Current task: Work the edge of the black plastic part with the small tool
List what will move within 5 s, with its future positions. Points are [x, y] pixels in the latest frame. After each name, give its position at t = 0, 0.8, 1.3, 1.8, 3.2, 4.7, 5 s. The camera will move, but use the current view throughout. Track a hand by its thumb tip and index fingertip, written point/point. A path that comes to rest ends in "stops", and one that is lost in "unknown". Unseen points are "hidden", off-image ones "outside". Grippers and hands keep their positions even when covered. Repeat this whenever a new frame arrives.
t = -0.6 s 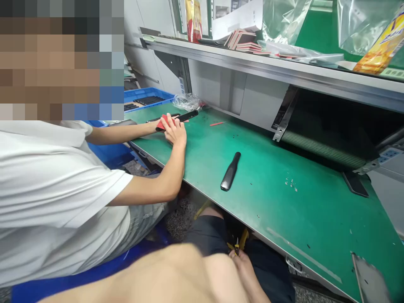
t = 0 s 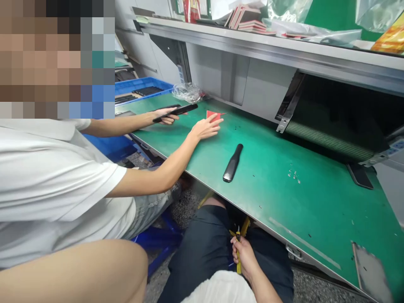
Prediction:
small yellow-handled cutting tool: [238, 248] [240, 270] [339, 167] [339, 116] [267, 251] [256, 244] [261, 236]
long black plastic shell: hidden hidden hidden hidden [243, 257] [216, 227] [228, 242]
right hand: [233, 236]/[231, 243] [237, 273]/[233, 275] [327, 166]/[327, 170] [331, 113]/[333, 117] [248, 246]/[244, 248] [245, 233]/[249, 241] [260, 239]/[253, 236]

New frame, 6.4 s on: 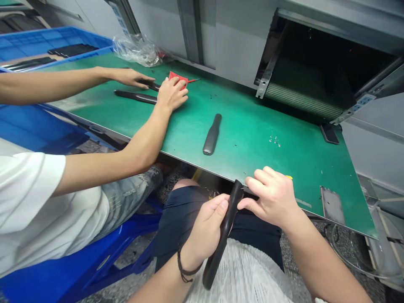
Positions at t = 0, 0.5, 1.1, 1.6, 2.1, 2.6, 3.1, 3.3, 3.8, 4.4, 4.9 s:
small yellow-handled cutting tool: [278, 182] [263, 197] [255, 205] [256, 209] [251, 218] [257, 221] [235, 207] [228, 223] [238, 230] [240, 223] [258, 212]
long black plastic shell: [223, 234] [222, 228] [217, 218] [219, 217] [211, 202] [198, 198] [188, 197] [192, 198] [206, 210] [215, 221] [216, 220]
left hand: [227, 198]/[233, 213] [224, 190]/[228, 207] [214, 181]/[218, 198] [215, 180]/[218, 198] [207, 170]/[209, 186] [183, 173]/[191, 181] [171, 180]/[179, 184] [176, 180]/[184, 186] [218, 222]/[219, 217] [217, 213]/[217, 224] [216, 214]/[218, 225]
right hand: [235, 200]/[254, 192] [225, 218]/[241, 206] [216, 238]/[230, 219] [220, 236]/[233, 220] [215, 268]/[230, 238] [218, 247]/[230, 233] [232, 215]/[235, 189] [212, 238]/[212, 223] [222, 237]/[224, 230] [243, 225]/[233, 222] [221, 254]/[240, 237]

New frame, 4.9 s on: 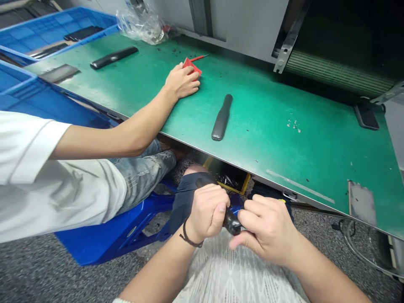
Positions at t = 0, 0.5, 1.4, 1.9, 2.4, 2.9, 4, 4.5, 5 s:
small yellow-handled cutting tool: [271, 206] [276, 204] [292, 190] [276, 203] [266, 212] [260, 219] [241, 211] [251, 216] [254, 207]
long black plastic shell: [224, 210] [235, 211] [233, 231] [230, 225] [226, 216] [213, 203] [209, 189] [223, 207] [223, 205]
left hand: [225, 204]/[226, 215] [227, 196]/[234, 217] [236, 200]/[244, 215] [230, 183]/[235, 203] [220, 175]/[229, 197] [204, 161]/[215, 181] [191, 165]/[199, 174] [228, 204]/[229, 210] [226, 200]/[225, 208]
right hand: [228, 249]/[250, 230] [240, 226]/[248, 220] [242, 207]/[260, 204] [229, 227]/[243, 211] [223, 236]/[238, 221] [211, 262]/[233, 238] [226, 220]/[226, 204] [235, 220]/[237, 214] [242, 226]/[246, 208]

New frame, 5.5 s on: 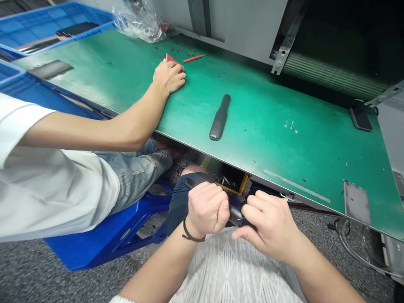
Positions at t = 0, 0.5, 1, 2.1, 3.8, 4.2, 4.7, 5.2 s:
small yellow-handled cutting tool: [275, 203] [277, 201] [281, 197] [293, 186] [392, 79] outside [292, 209] [276, 214]
long black plastic shell: [221, 203] [226, 203] [223, 206] [223, 232] [217, 80] [206, 85] stops
long black plastic shell: hidden hidden hidden hidden [398, 47] [398, 105] [266, 194] [252, 205]
left hand: [226, 201]/[224, 210] [230, 188]/[225, 210] [230, 189]/[221, 211] [240, 206]/[240, 223] [228, 77]/[221, 75] [286, 122]/[290, 112] [122, 16]/[182, 51] [252, 200]/[273, 203]
right hand: [232, 237]/[254, 225] [249, 215]/[250, 216] [235, 216]/[255, 211] [245, 207]/[263, 201] [378, 70]/[376, 73] outside [273, 202]/[277, 184] [253, 212]/[251, 210]

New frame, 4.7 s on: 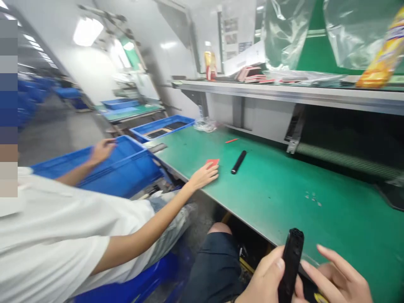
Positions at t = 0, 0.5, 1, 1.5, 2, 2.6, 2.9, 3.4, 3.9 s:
small yellow-handled cutting tool: [319, 297] [303, 300] outside [287, 299] [281, 295] [278, 258] [315, 251] [322, 251] [310, 267]
long black plastic shell: [290, 269] [280, 283] [244, 251] [247, 248] [248, 251] [240, 268] [251, 291] [261, 300] [261, 295]
left hand: [222, 162]/[236, 163] [279, 275]/[300, 287] [233, 221]/[243, 224] [241, 238]/[250, 238] [250, 267]/[243, 241] [239, 230]/[246, 233] [256, 251]/[261, 247] [263, 258]/[272, 258] [262, 250]/[270, 250]
right hand: [300, 285]/[300, 262] [281, 292]/[279, 290] outside [266, 283]/[262, 285] [262, 279]/[260, 288] [277, 259]/[269, 252] [270, 257]/[280, 249] [270, 265]/[293, 260] [266, 281]/[281, 274]

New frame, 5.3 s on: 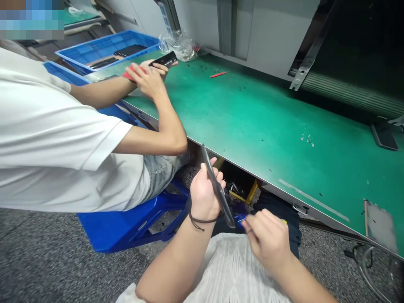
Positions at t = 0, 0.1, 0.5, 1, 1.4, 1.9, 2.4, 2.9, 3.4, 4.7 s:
small yellow-handled cutting tool: [278, 223] [260, 219] [264, 231] [263, 229] [283, 219] [279, 213] [274, 218] [269, 222] [297, 213] [308, 203]
long black plastic shell: [218, 186] [216, 187] [236, 197] [234, 218] [234, 217] [239, 218] [237, 213] [239, 211] [246, 216] [247, 238]
left hand: [205, 161]/[216, 160] [203, 163]/[213, 162] [214, 183]/[201, 170] [241, 208]/[236, 223] [243, 210]/[235, 224] [241, 206]/[239, 221] [244, 220]/[238, 226] [239, 196]/[238, 215] [244, 196]/[242, 220] [253, 199]/[255, 217]
right hand: [248, 221]/[246, 224] [248, 219]/[247, 204] [247, 231]/[250, 234] [254, 244]/[251, 230] [239, 256]/[258, 242] [257, 241]/[257, 243] [245, 259]/[260, 246] [259, 228]/[259, 221] [248, 225]/[264, 222] [258, 206]/[272, 207]

